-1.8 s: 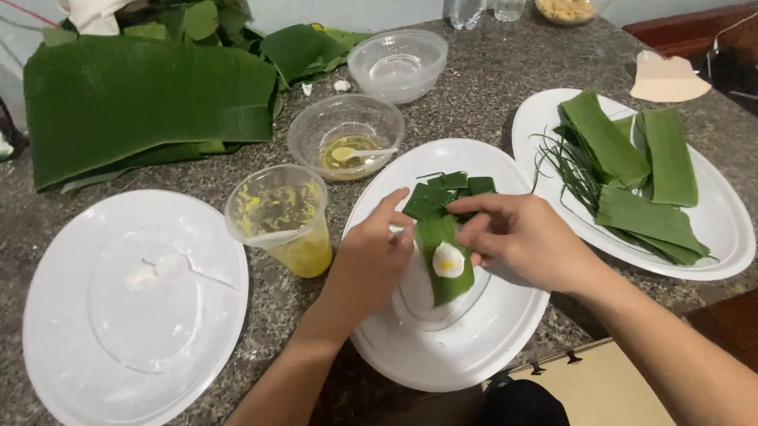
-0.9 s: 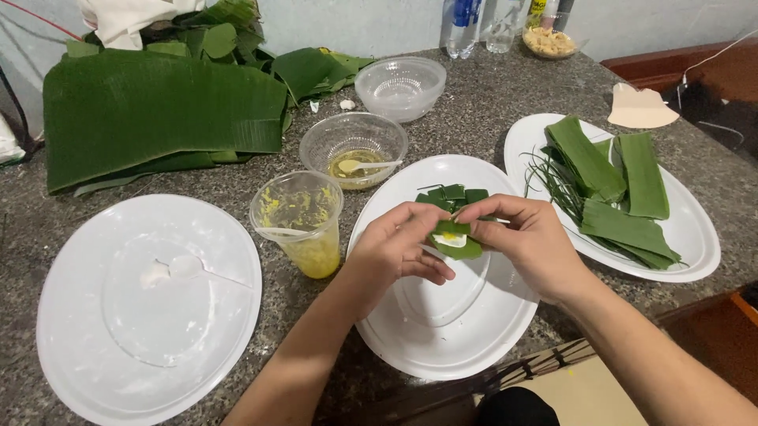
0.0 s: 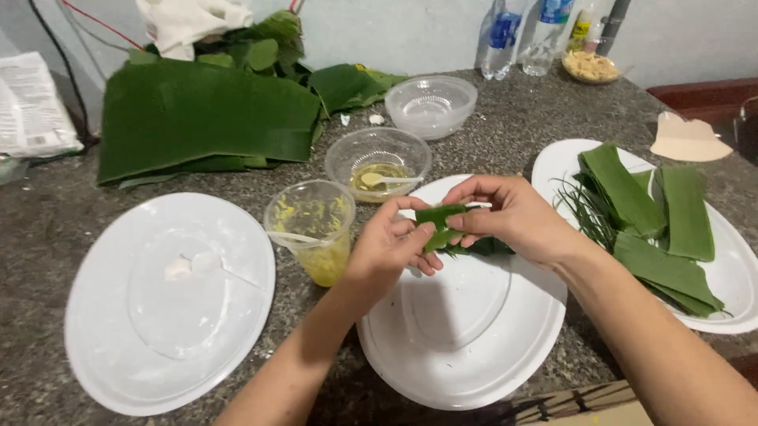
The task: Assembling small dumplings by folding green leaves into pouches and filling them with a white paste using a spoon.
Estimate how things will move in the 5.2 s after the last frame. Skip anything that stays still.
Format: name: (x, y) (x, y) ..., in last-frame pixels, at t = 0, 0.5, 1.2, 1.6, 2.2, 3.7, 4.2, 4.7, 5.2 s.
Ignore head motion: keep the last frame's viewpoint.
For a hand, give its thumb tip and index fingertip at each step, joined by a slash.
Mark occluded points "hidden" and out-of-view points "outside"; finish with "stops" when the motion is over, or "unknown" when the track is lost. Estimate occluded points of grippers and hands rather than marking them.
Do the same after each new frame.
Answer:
thin green leaf tie: hidden hidden hidden hidden hidden hidden hidden (559, 209) (520, 229)
left hand: (430, 225)/(426, 207) (434, 225)/(434, 214) (439, 240)/(434, 209) (440, 240)/(437, 215) (430, 228)/(432, 210) (439, 227)/(437, 220) (433, 229)/(434, 228) (430, 224)/(433, 225) (442, 222)/(442, 218)
right hand: (450, 222)/(443, 201) (452, 227)/(443, 207) (453, 203)/(440, 205) (447, 218)/(442, 216) (450, 227)/(444, 210) (447, 222)/(445, 217) (519, 169)/(516, 171) (589, 206)/(588, 203) (500, 175)/(492, 163)

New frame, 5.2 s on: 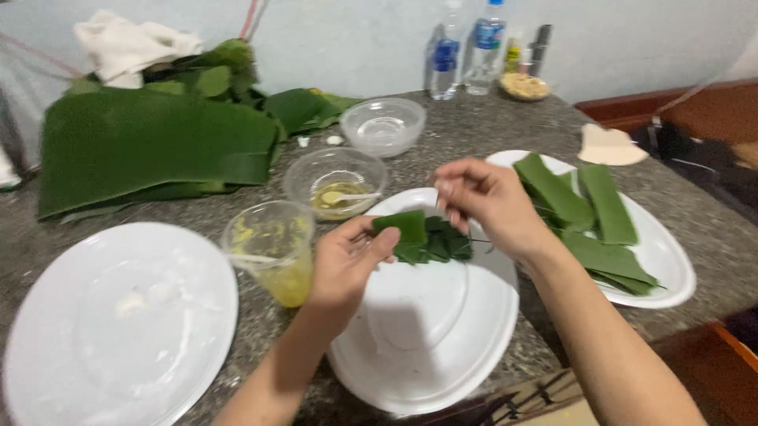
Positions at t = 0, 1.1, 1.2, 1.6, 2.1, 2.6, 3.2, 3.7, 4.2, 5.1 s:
banana leaf dumpling pouch: (400, 228) (394, 245) (397, 242) (421, 248) (379, 216) (384, 235) (389, 236) stops
thin green leaf tie: (467, 234) (408, 240) (407, 238) (420, 231) (377, 220) (387, 228) (392, 224) stops
left hand: (394, 232)/(395, 229) (393, 251)/(397, 236) (392, 251)/(396, 237) (411, 250)/(413, 235) (370, 221)/(367, 211) (382, 238)/(384, 222) (390, 236)/(389, 222) (388, 236)/(390, 230) stops
right hand: (445, 186)/(437, 176) (414, 231)/(415, 233) (413, 236)/(414, 238) (426, 205)/(426, 205) (390, 245)/(388, 247) (400, 227)/(397, 225) (402, 222)/(398, 216) (402, 221)/(415, 191) (399, 223)/(396, 215) (401, 223)/(402, 208)

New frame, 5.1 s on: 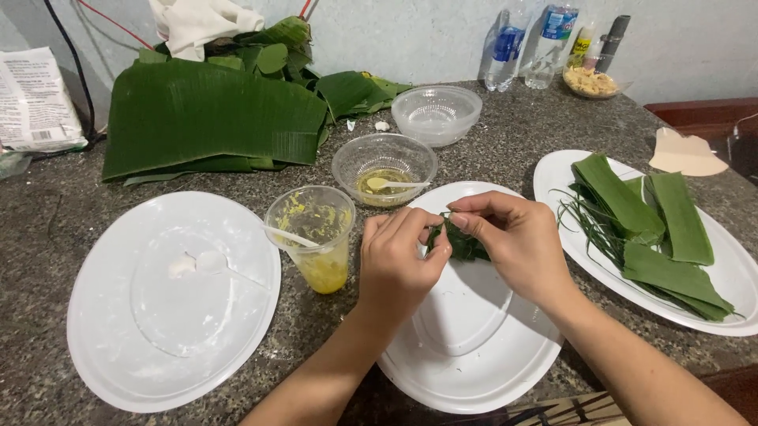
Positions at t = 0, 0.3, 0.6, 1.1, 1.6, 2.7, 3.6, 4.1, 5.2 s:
left hand: (436, 234)/(440, 226) (437, 234)/(442, 228) (435, 235)/(438, 230) (436, 237)/(448, 224) (443, 222)/(447, 225) (436, 221)/(435, 227) (424, 213)/(428, 214) (434, 221)/(417, 186) (439, 219)/(408, 178)
right hand: (452, 217)/(455, 202) (453, 217)/(451, 210) (466, 220)/(446, 220) (464, 222)/(458, 227) (459, 225)/(456, 229) (462, 236)/(462, 239) (452, 241)/(449, 247) (457, 208)/(451, 213) (446, 226)/(450, 219)

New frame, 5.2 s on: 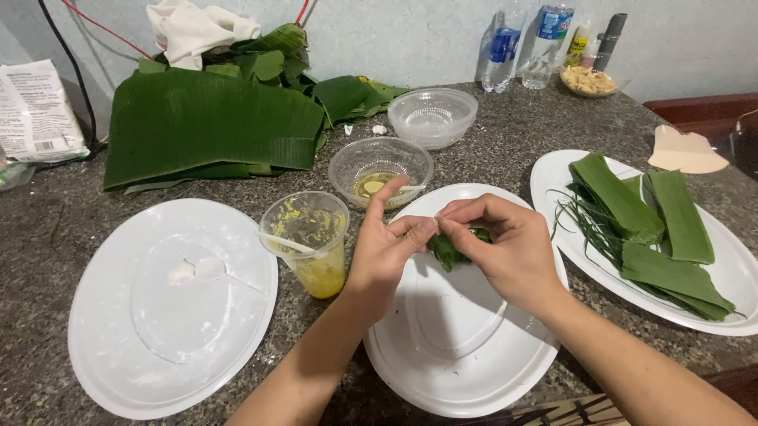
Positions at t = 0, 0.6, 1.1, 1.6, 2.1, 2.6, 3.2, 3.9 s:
banana leaf dumpling pouch: (443, 248) (442, 241) (434, 240) (444, 246) (438, 257) (423, 273) (443, 264) (437, 255)
thin green leaf tie: (438, 231) (434, 220) (438, 220) (439, 226) (442, 240) (431, 260) (439, 244) (437, 240)
left hand: (433, 222)/(403, 181) (433, 221)/(394, 167) (436, 223)/(407, 166) (432, 226)/(414, 172) (423, 235)/(413, 175) (426, 247)/(423, 182) (432, 243)/(421, 177) (431, 235)/(410, 169)
right hand: (440, 228)/(444, 222) (446, 218)/(444, 217) (446, 213)/(431, 242) (443, 229)/(439, 238) (455, 231)/(448, 212) (431, 271)/(433, 261) (449, 243)/(440, 239) (441, 246)/(433, 248)

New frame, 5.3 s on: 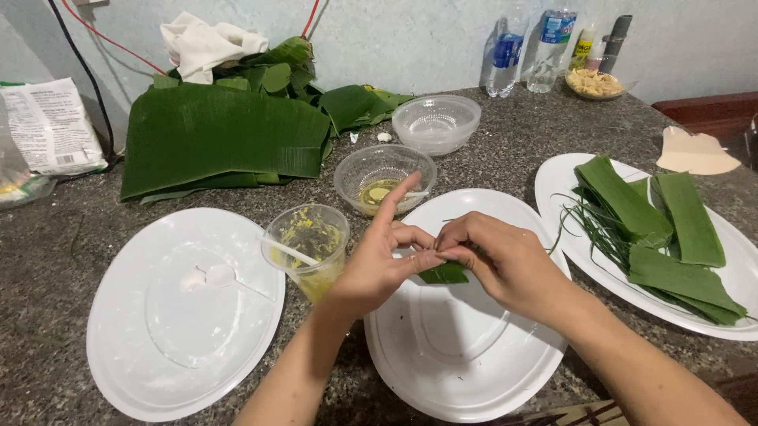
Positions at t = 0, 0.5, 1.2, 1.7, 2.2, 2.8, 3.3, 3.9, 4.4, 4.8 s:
banana leaf dumpling pouch: (443, 272) (440, 254) (435, 268) (439, 276) (446, 250) (442, 245) (436, 238) (430, 235) (447, 248) (447, 270)
thin green leaf tie: (437, 253) (445, 241) (436, 251) (438, 256) (447, 238) (445, 232) (443, 232) (435, 236) (444, 232) (440, 258)
left hand: (448, 262)/(416, 176) (440, 245)/(399, 162) (438, 254)/(405, 173) (445, 262)/(407, 171) (458, 258)/(448, 232) (434, 231)/(437, 226) (432, 225)/(435, 228) (425, 218)/(429, 220) (436, 233)/(438, 239) (438, 253)/(436, 258)
right hand: (442, 250)/(442, 249) (452, 236)/(450, 259) (442, 252)/(444, 248) (445, 255)/(452, 258) (456, 238)/(461, 245) (452, 231)/(451, 232) (453, 227)/(452, 230) (442, 240)/(443, 226) (454, 228)/(454, 232) (443, 256)/(447, 260)

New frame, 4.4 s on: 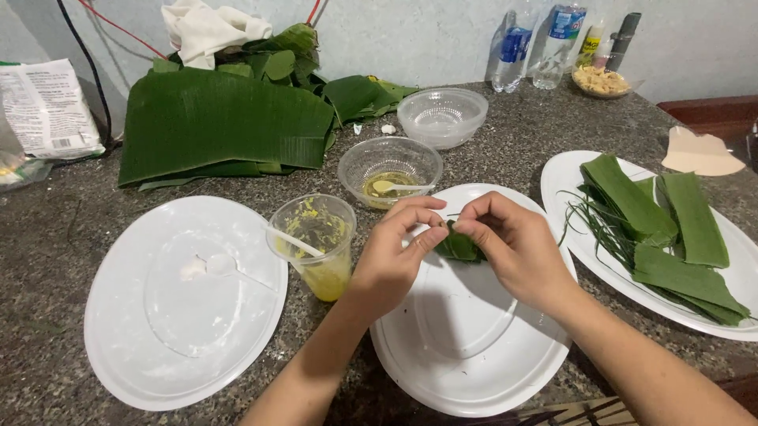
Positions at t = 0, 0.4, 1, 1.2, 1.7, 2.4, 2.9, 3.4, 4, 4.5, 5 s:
banana leaf dumpling pouch: (452, 241) (452, 264) (455, 247) (460, 246) (461, 240) (445, 246) (444, 246) (445, 246) (448, 247) (457, 244) (445, 244)
thin green leaf tie: (450, 226) (445, 252) (455, 233) (461, 232) (460, 224) (452, 223) (450, 224) (450, 224) (458, 226) stops
left hand: (443, 226)/(444, 233) (444, 247)/(442, 252) (449, 233)/(450, 230) (455, 235)/(455, 232) (447, 223)/(448, 223) (442, 220)/(442, 222) (441, 222)/(441, 225) (444, 227)/(443, 231) (450, 231)/(450, 233) (445, 233)/(448, 237) (449, 229)/(448, 230)
right hand: (460, 222)/(460, 226) (449, 250)/(453, 254) (457, 229)/(472, 205) (462, 232)/(478, 226) (499, 201)/(485, 200) (461, 228)/(458, 228) (459, 229)/(456, 227) (460, 226)/(461, 225) (467, 228)/(469, 220) (468, 222)/(464, 226) (466, 223)/(462, 241)

